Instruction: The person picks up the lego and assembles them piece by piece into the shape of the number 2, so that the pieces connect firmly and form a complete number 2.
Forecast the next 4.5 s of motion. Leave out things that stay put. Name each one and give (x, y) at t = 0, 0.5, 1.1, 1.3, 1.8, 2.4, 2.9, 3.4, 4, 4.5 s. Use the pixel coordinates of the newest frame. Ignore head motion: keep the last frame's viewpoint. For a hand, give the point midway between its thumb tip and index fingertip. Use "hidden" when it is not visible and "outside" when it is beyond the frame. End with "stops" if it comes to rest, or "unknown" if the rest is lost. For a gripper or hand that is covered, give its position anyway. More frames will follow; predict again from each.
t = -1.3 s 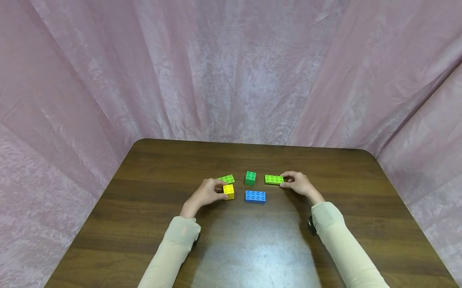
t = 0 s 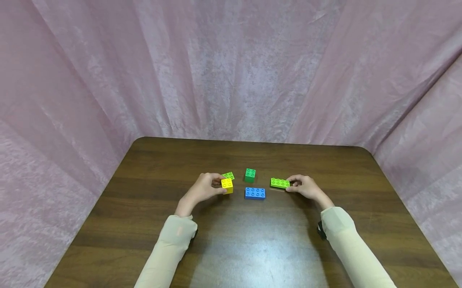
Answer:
yellow square lego brick: (227, 186) (226, 186) (226, 185) (227, 186) (228, 185) (230, 186) (230, 188) (232, 191) (234, 192) (236, 195)
lime green flat lego plate: (280, 183) (283, 189) (280, 196) (279, 197) (273, 201) (271, 207) (268, 210) (262, 212) stops
left hand: (224, 185) (223, 185) (223, 185) (224, 185) (225, 185) (226, 186) (227, 188) (229, 191) (231, 193) (234, 195)
right hand: (284, 184) (287, 191) (285, 199) (283, 200) (278, 204) (276, 209) (273, 212) (268, 214) (265, 214) (264, 215)

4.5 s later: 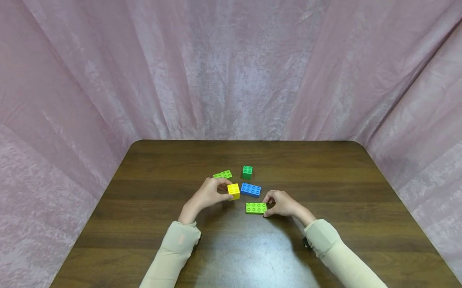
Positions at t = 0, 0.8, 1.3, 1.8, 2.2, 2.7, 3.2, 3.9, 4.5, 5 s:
yellow square lego brick: (234, 191) (237, 195) (239, 197) (242, 198) (245, 200) (247, 201) stops
left hand: (231, 192) (235, 196) (237, 197) (239, 198) (243, 200) (244, 200) (246, 201) stops

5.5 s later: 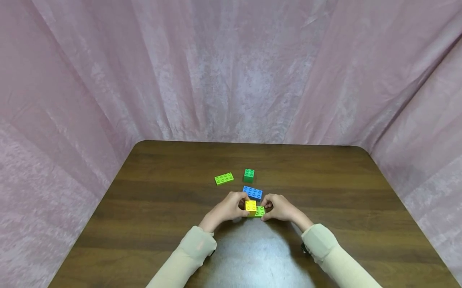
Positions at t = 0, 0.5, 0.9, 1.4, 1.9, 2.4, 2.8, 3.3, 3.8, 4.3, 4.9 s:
right hand: (259, 213) (260, 213) (260, 214) (260, 213) (260, 213) (260, 213) (260, 212) (263, 195) (255, 188) (251, 191) (249, 193)

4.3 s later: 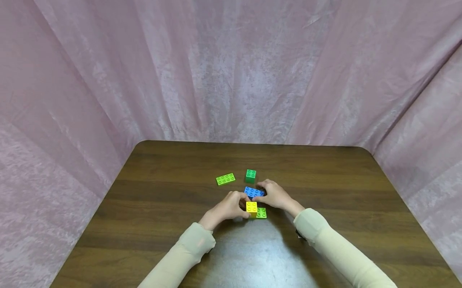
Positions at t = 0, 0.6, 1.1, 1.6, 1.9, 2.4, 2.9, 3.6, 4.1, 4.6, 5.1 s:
blue rectangular lego brick: (254, 194) (254, 193) (256, 194) (264, 189) (266, 189) (262, 198) (260, 203) (258, 205) stops
right hand: (252, 191) (251, 193) (253, 194) (262, 190) (263, 189) (259, 199) (256, 204) (254, 206) stops

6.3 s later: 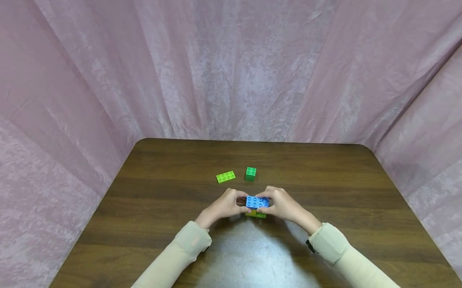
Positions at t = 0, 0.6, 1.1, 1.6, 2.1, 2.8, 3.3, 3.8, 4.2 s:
right hand: (254, 204) (254, 204) (254, 206) (254, 206) (254, 206) (254, 205) (255, 202) (261, 179) (258, 173)

